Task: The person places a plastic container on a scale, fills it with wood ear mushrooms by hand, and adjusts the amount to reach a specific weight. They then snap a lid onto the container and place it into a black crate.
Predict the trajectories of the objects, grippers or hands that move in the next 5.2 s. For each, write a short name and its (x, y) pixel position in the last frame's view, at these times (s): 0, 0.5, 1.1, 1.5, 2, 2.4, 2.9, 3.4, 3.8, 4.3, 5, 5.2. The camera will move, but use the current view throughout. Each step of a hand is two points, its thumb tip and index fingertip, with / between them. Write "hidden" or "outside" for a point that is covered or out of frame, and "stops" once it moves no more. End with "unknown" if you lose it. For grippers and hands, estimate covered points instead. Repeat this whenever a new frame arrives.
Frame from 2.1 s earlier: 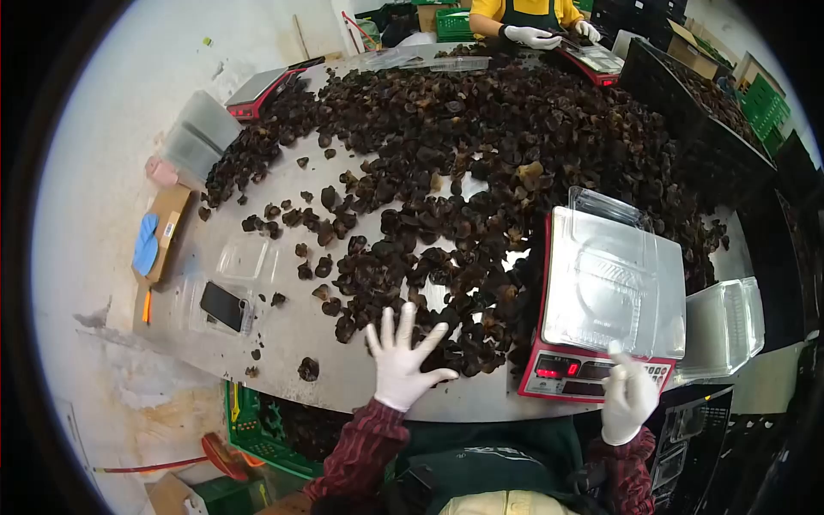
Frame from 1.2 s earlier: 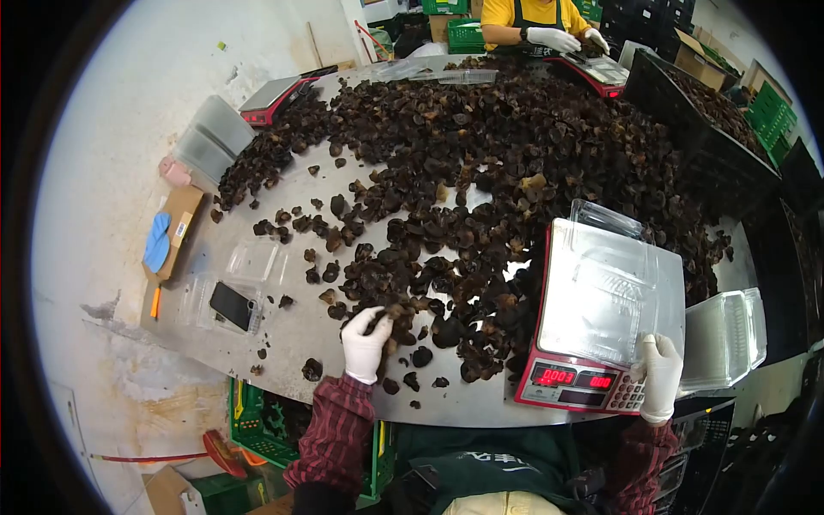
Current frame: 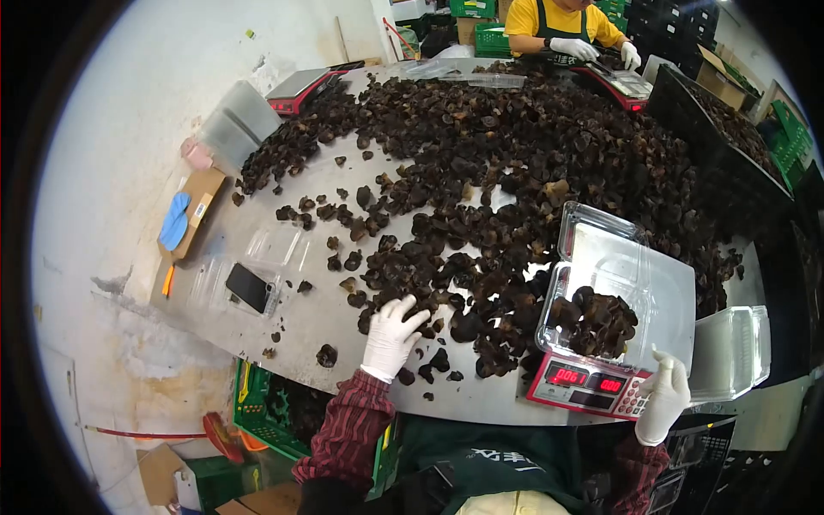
handful of wood ear mushrooms: hidden hidden (409, 302) (534, 301) hidden hidden hidden hidden hidden hidden hidden hidden
handful of wood ear mushrooms: hidden hidden hidden hidden hidden (394, 279) (593, 312) hidden hidden hidden hidden hidden
left hand: (417, 332)/(423, 316) (440, 377)/(440, 348) (401, 305)/(408, 292) (537, 303)/(556, 287) (478, 280)/(475, 240) (388, 276)/(394, 266) (585, 307)/(607, 307) (563, 329)/(579, 317) (556, 334)/(570, 336) (585, 312)/(590, 299) (438, 345)/(445, 340) (340, 429)/(345, 428)
right hand: (669, 357)/(657, 354) (666, 363)/(658, 358) (641, 351)/(645, 345) (640, 342)/(634, 342) (643, 340)/(636, 345) (643, 339)/(639, 340) (641, 340)/(635, 341) (616, 328)/(623, 303) (603, 320)/(608, 311) (607, 314)/(609, 309) (604, 354)/(624, 311) (596, 360)/(601, 336)

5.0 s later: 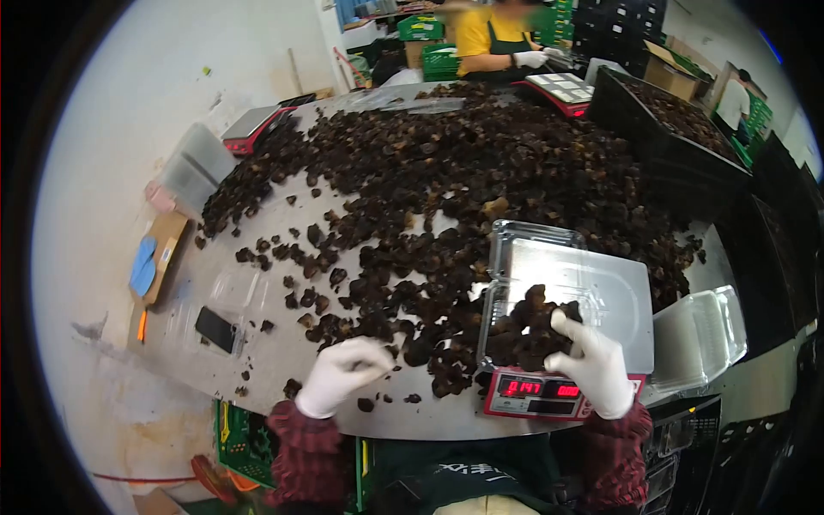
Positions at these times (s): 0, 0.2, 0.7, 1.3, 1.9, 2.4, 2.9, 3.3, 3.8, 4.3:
handful of wood ear mushrooms: hidden hidden hidden (424, 319) (444, 287) hidden hidden hidden hidden hidden
handful of wood ear mushrooms: hidden hidden hidden hidden hidden (405, 305) (464, 318) (542, 327) hidden hidden
left hand: (382, 371)/(387, 366) (314, 457)/(319, 457) (267, 424)/(265, 426) (424, 326)/(426, 319) (452, 297)/(454, 277) (408, 317)/(408, 294) (454, 320)/(461, 305) (548, 323)/(561, 301) (397, 296)/(404, 285) (538, 316)/(557, 311)
right hand: (545, 363)/(560, 319) (542, 369)/(543, 346) (598, 328)/(603, 319) (623, 347)/(616, 345) (586, 346)/(583, 345) (593, 346)/(591, 346) (591, 345)/(589, 343) (595, 346)/(594, 343) (603, 351)/(601, 347) (580, 355)/(583, 359)

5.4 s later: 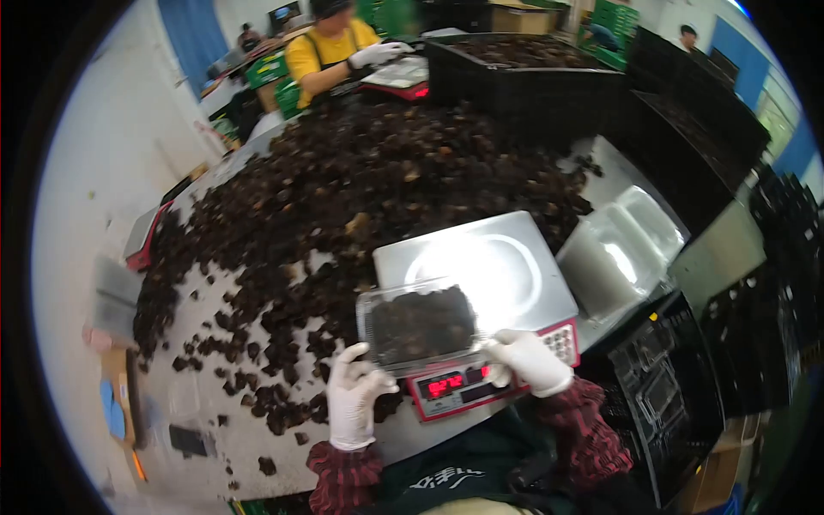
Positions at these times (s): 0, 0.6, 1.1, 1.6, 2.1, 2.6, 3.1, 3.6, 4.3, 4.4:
clear plastic clamshell container: (420, 328) (629, 338) (690, 410) hidden hidden hidden hidden hidden hidden hidden
clear plastic clamshell container: hidden hidden hidden hidden hidden hidden hidden hidden (556, 209) (470, 257)
left hand: (381, 374)/(364, 344) (433, 389)/(425, 361) (416, 386)/(415, 370) (382, 370)/(382, 353) (342, 364)/(339, 344) (371, 271)/(374, 248) (299, 369)/(308, 360) (324, 367)/(320, 343) (304, 389)/(301, 382) (282, 407)/(280, 403)
right hand: (485, 342)/(479, 359) (664, 362)/(657, 371) (669, 425)/(668, 427) (678, 331)/(667, 343) (609, 255)/(622, 267) (610, 255)/(622, 271) (613, 255)/(625, 270) (615, 262)/(625, 271) (560, 309)/(564, 310) (507, 350)/(512, 346)

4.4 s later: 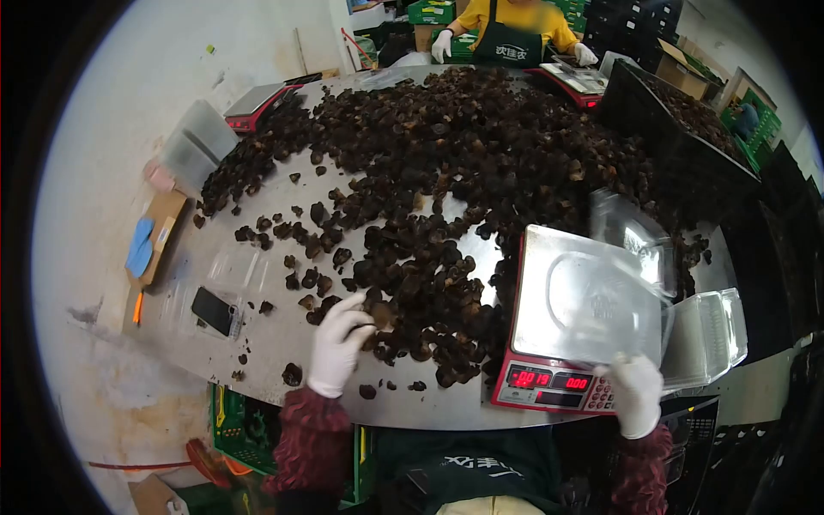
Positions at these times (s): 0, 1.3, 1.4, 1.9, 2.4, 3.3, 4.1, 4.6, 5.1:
clear plastic clamshell container: (621, 277) (569, 310) (568, 310) (553, 292) (554, 301) (553, 286) (551, 296) stops
handful of wood ear mushrooms: hidden (410, 290) (402, 280) (572, 331) (559, 346) hidden hidden hidden hidden
handful of wood ear mushrooms: hidden hidden hidden hidden (387, 281) (575, 323) hidden hidden hidden
handful of wood ear mushrooms: hidden hidden hidden hidden hidden hidden hidden (296, 301) (321, 274)
left hand: (364, 329)/(364, 324) (420, 293)/(417, 282) (414, 279)/(411, 270) (575, 360)/(589, 326) (400, 291)/(397, 271) (573, 363)/(592, 327) (324, 343)/(317, 319) (297, 309)/(295, 290) (320, 269)/(318, 266)
right hand: (610, 372)/(617, 370) (612, 340)/(609, 342) (612, 339)/(610, 341) (609, 328)/(605, 333) (613, 333)/(607, 341) (605, 327)/(599, 339) (619, 328)/(612, 343) (619, 334)/(611, 349) (605, 344)/(604, 346)

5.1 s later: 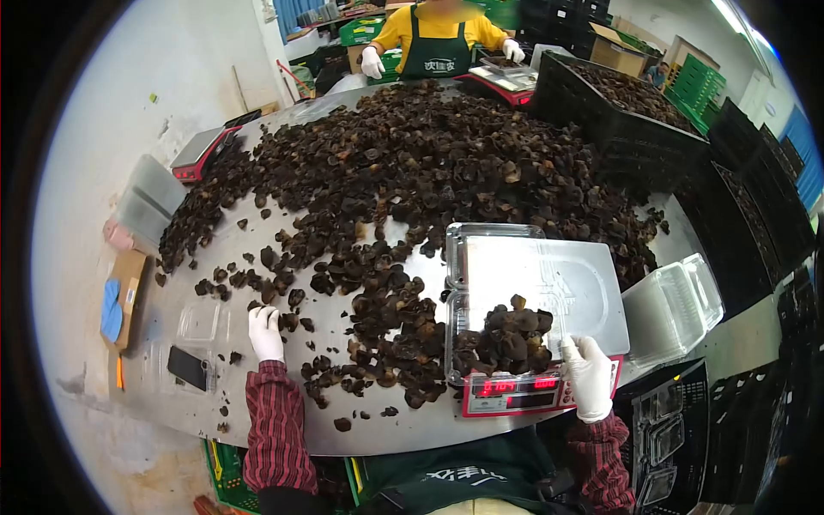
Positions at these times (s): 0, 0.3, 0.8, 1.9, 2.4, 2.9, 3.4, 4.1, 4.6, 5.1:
clear plastic clamshell container: (502, 306) (498, 304) (505, 298) (516, 301) (514, 299) (514, 299) (514, 299) (514, 299) (514, 299) (520, 321)
handful of wood ear mushrooms: (279, 318) (475, 327) hidden hidden hidden hidden hidden hidden hidden hidden
left hand: (277, 313)/(275, 310) (473, 325)/(474, 309) (449, 311)/(451, 282) (467, 313)/(479, 299) (406, 347)/(407, 331) (452, 333)/(457, 320) (406, 333)/(409, 313) (483, 312)/(488, 302) (449, 272)/(453, 258) (464, 292)/(472, 266)
right hand: (563, 341)/(564, 342) (556, 337)/(557, 341) (575, 327)/(569, 340) (577, 338)/(572, 343) (579, 335)/(572, 348) (582, 336)/(573, 347) (593, 340)/(584, 349) (583, 341)/(575, 349) (583, 343)/(576, 350) (586, 345)/(569, 370)

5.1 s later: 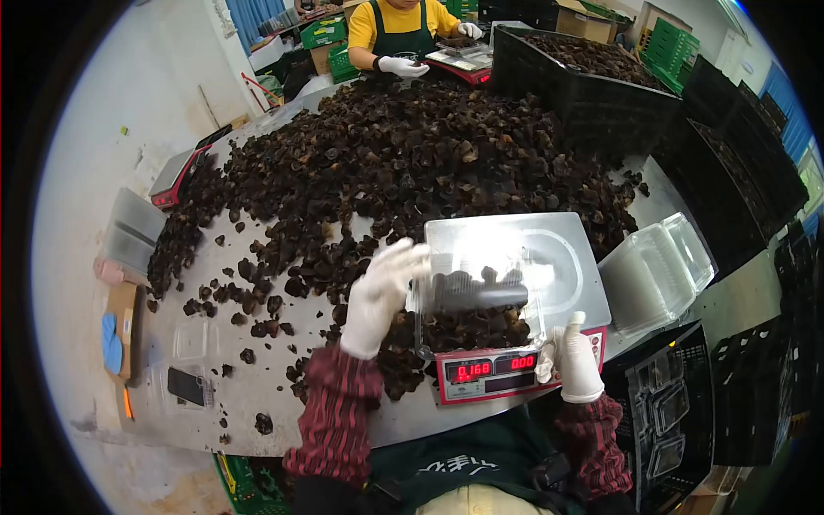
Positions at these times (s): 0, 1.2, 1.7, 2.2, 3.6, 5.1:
clear plastic clamshell container: (476, 303) (705, 446) (670, 480) hidden hidden hidden
left hand: (410, 279)/(419, 252) (467, 390)/(476, 381) (486, 388)/(485, 371) (468, 387)/(477, 374) (350, 295)/(349, 266) (374, 308)/(367, 285)
right hand: (554, 321)/(540, 349) (711, 458)/(702, 463) (658, 474)/(654, 476) (680, 439)/(665, 443) (641, 283)/(653, 289) (642, 280)/(654, 289)

